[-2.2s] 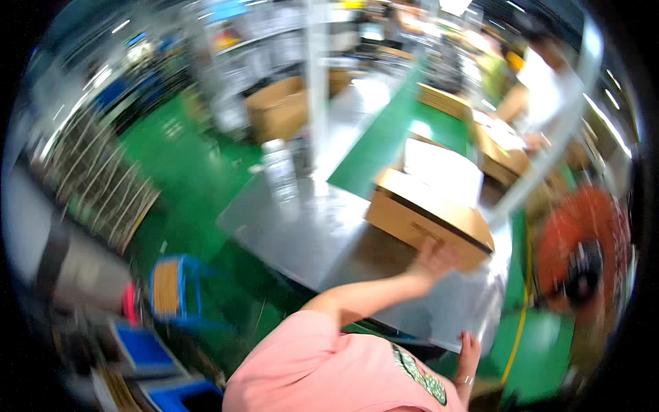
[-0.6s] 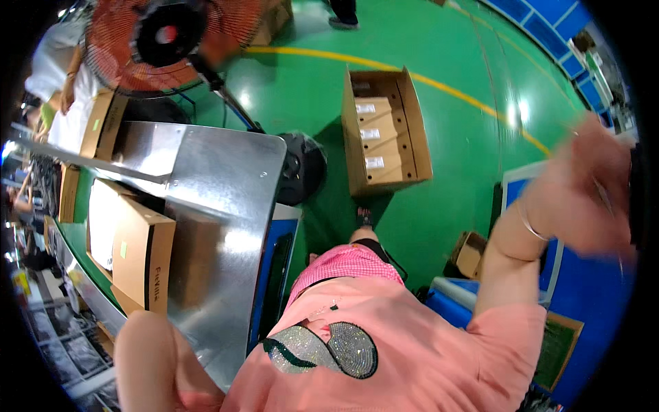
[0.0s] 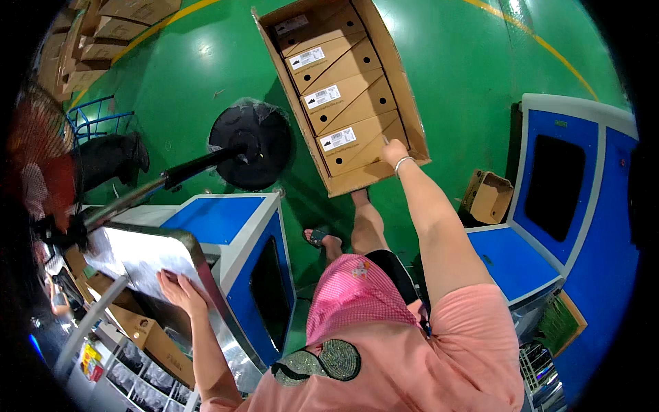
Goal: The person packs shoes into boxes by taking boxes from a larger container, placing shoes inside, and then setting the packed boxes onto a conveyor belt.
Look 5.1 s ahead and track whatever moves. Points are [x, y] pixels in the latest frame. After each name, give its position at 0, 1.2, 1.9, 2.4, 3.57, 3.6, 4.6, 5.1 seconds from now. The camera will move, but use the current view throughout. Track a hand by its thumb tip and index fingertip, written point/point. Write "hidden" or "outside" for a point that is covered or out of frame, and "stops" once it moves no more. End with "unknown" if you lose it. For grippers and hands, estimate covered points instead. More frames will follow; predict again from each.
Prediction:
brown cardboard shoebox: [360, 147] [368, 148] outside [195, 369] [200, 313] [200, 314] [203, 349] [204, 348]
thin metal hand tool: [386, 141] hidden hidden hidden hidden hidden [227, 387] [214, 374]
left hand: [180, 278]/[161, 273] [201, 267]/[180, 265] [234, 251]/[246, 229] [199, 353]/[196, 333] [215, 362]/[206, 363] [216, 362]/[206, 363] [244, 393]/[236, 385] [250, 387]/[243, 380]
right hand: [385, 149]/[388, 150] [424, 143]/[432, 147] unknown

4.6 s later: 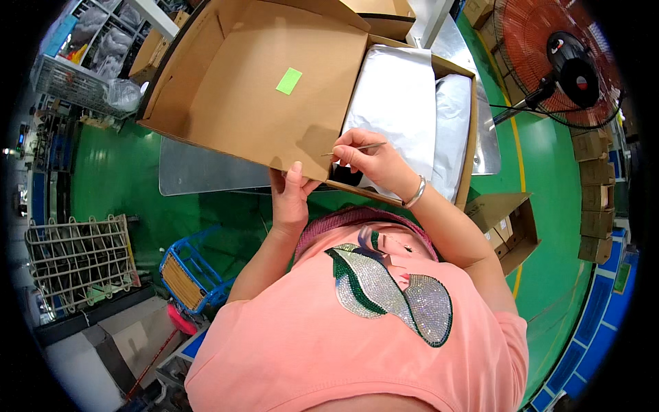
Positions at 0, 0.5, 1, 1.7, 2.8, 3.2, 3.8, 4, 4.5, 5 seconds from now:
brown cardboard shoebox: [355, 108] [352, 107] [360, 95] [337, 111] [397, 94] [383, 95] [401, 118] [354, 76] [309, 52] [318, 34]
brown cardboard shoebox: [488, 243] [488, 243] [488, 243] [488, 243] [488, 243] [465, 248] [473, 248] [469, 247] [488, 256] [521, 272]
thin metal hand tool: [355, 148] [394, 141] [434, 108] [466, 82] [468, 269] [462, 272] [463, 270] hidden hidden hidden
left hand: [296, 163]/[290, 145] [307, 176]/[297, 159] [176, 153]/[161, 109] [301, 223]/[300, 201] [444, 184]/[520, 164] [395, 302]/[411, 263] [416, 280]/[418, 268] [372, 209]/[370, 189] [341, 129]/[332, 115] [388, 88]/[389, 61]
right hand: [340, 151]/[338, 154] [383, 132]/[379, 137] [455, 202]/[454, 208] [462, 84]/[455, 90] [466, 268]/[463, 268] [459, 270]/[463, 271] [462, 263]/[465, 268] [465, 264]/[461, 267] [485, 277]/[482, 279] [536, 301]/[534, 303]

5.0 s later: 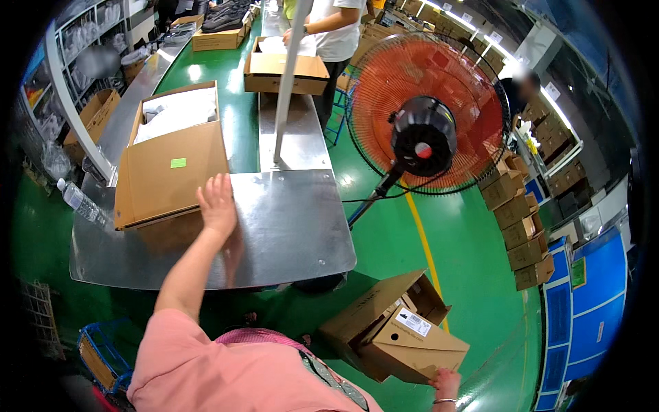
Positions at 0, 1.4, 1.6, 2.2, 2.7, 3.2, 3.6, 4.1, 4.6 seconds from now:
brown cardboard shoebox: [175, 157] [166, 120] stops
brown cardboard shoebox: [414, 347] [284, 249] [286, 245] [275, 246] [268, 246] [194, 229] [195, 232] [192, 240] [194, 240]
thin metal hand tool: hidden hidden hidden hidden hidden [230, 281] [217, 283] [205, 284] [243, 255]
left hand: [230, 205]/[228, 180] [212, 297]/[206, 277] [216, 274]/[215, 267] [236, 290]/[225, 283] [213, 290]/[208, 253] [162, 270]/[149, 248] [155, 271]/[151, 253] [150, 267]/[157, 255] [149, 272]/[154, 259]
right hand: [441, 368]/[441, 369] [364, 220]/[359, 227] [367, 222]/[366, 223] [315, 291]/[309, 291] [330, 283]/[315, 289] [259, 257]/[225, 276] [171, 270]/[169, 263] [194, 284]/[194, 283] [243, 251]/[234, 254]

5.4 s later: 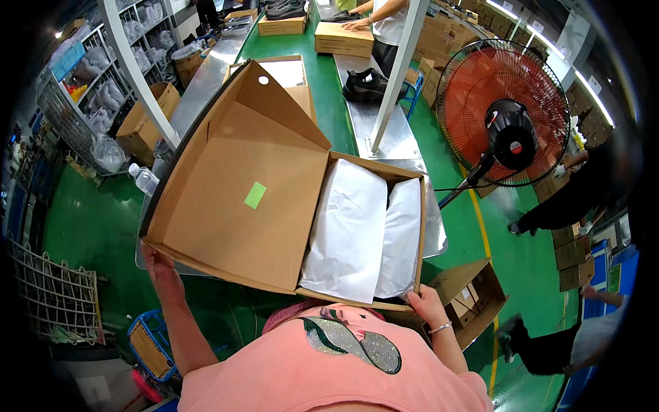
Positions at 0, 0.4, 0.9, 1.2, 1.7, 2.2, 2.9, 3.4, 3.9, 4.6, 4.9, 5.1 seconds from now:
brown cardboard shoebox: [307, 211] [310, 238] [285, 273] [256, 269] [271, 268] [265, 247] [278, 213] [283, 135] [291, 121] stops
brown cardboard shoebox: [463, 304] [463, 304] [463, 304] [463, 304] [463, 304] [463, 304] [463, 304] [463, 304] [463, 304] [458, 305] [479, 308] [488, 313]
thin metal hand tool: hidden hidden hidden [350, 167] hidden hidden hidden [425, 330] [446, 334] [452, 319] [473, 331] [488, 340]
left hand: [146, 263]/[149, 236] [146, 297]/[168, 264] [178, 381]/[188, 348] [214, 399]/[210, 367] [218, 394]/[228, 361] [284, 370]/[287, 367] [291, 320]/[290, 307] [299, 171]/[298, 175] [399, 248]/[394, 209] [393, 247]/[392, 206] [398, 255]/[392, 213] [408, 260]/[393, 221]
right hand: [410, 293]/[411, 294] [434, 256]/[437, 258] [398, 219]/[399, 218] [351, 173]/[354, 171] [361, 233]/[361, 225] [330, 220]/[333, 210] [403, 291]/[401, 292] [420, 331]/[416, 332] [445, 330]/[445, 332] [451, 318]/[447, 323] [469, 331]/[466, 337] [482, 341]/[480, 346]

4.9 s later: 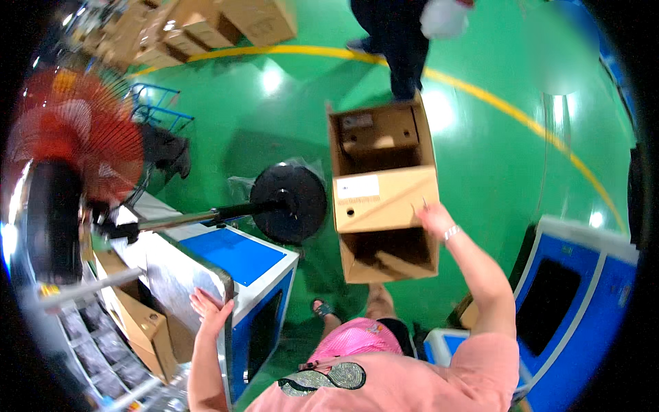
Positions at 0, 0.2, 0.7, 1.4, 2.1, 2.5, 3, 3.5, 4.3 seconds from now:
brown cardboard shoebox: [385, 199] [371, 243] [299, 344] [183, 386] [190, 340] [186, 343] [177, 360] [168, 394] [174, 398]
thin metal hand tool: [423, 205] [437, 236] hidden hidden hidden hidden hidden [170, 397] [190, 380]
left hand: [234, 304]/[194, 289] [242, 298]/[204, 286] [257, 294]/[252, 280] [186, 378]/[185, 363] [235, 386]/[224, 379] [184, 362]/[177, 360] [225, 384]/[194, 385] [197, 402]/[191, 395] [200, 406]/[196, 394]
right hand: [418, 213]/[422, 223] [428, 248]/[433, 256] [400, 379]/[412, 404] [135, 385]/[166, 392] [203, 253]/[210, 252] [236, 329]/[246, 327] [198, 325]/[214, 332] [162, 396]/[174, 396] [190, 384]/[193, 382]

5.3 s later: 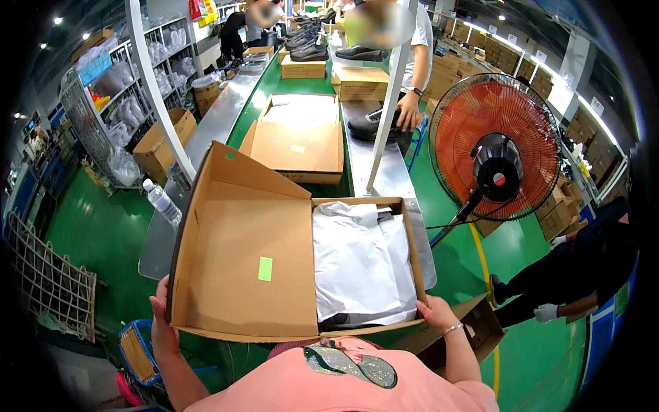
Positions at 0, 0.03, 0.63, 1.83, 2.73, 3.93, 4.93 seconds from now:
brown cardboard shoebox: [304, 263] [303, 264] [275, 275] [268, 248] [296, 181] stops
brown cardboard shoebox: hidden hidden hidden [477, 320] [480, 329] [508, 338] [481, 333]
thin metal hand tool: hidden hidden [391, 200] hidden [470, 345] hidden hidden
left hand: [144, 300]/[172, 284] [146, 307]/[172, 292] [193, 379]/[208, 354] [272, 332]/[282, 338] [375, 262]/[360, 247] [415, 286]/[391, 262] [297, 214]/[304, 217]
right hand: [417, 304]/[419, 302] [418, 303]/[419, 300] [385, 212]/[389, 220] [394, 307]/[391, 313] [468, 344]/[470, 348] [523, 359]/[520, 358] [534, 327]/[539, 340]

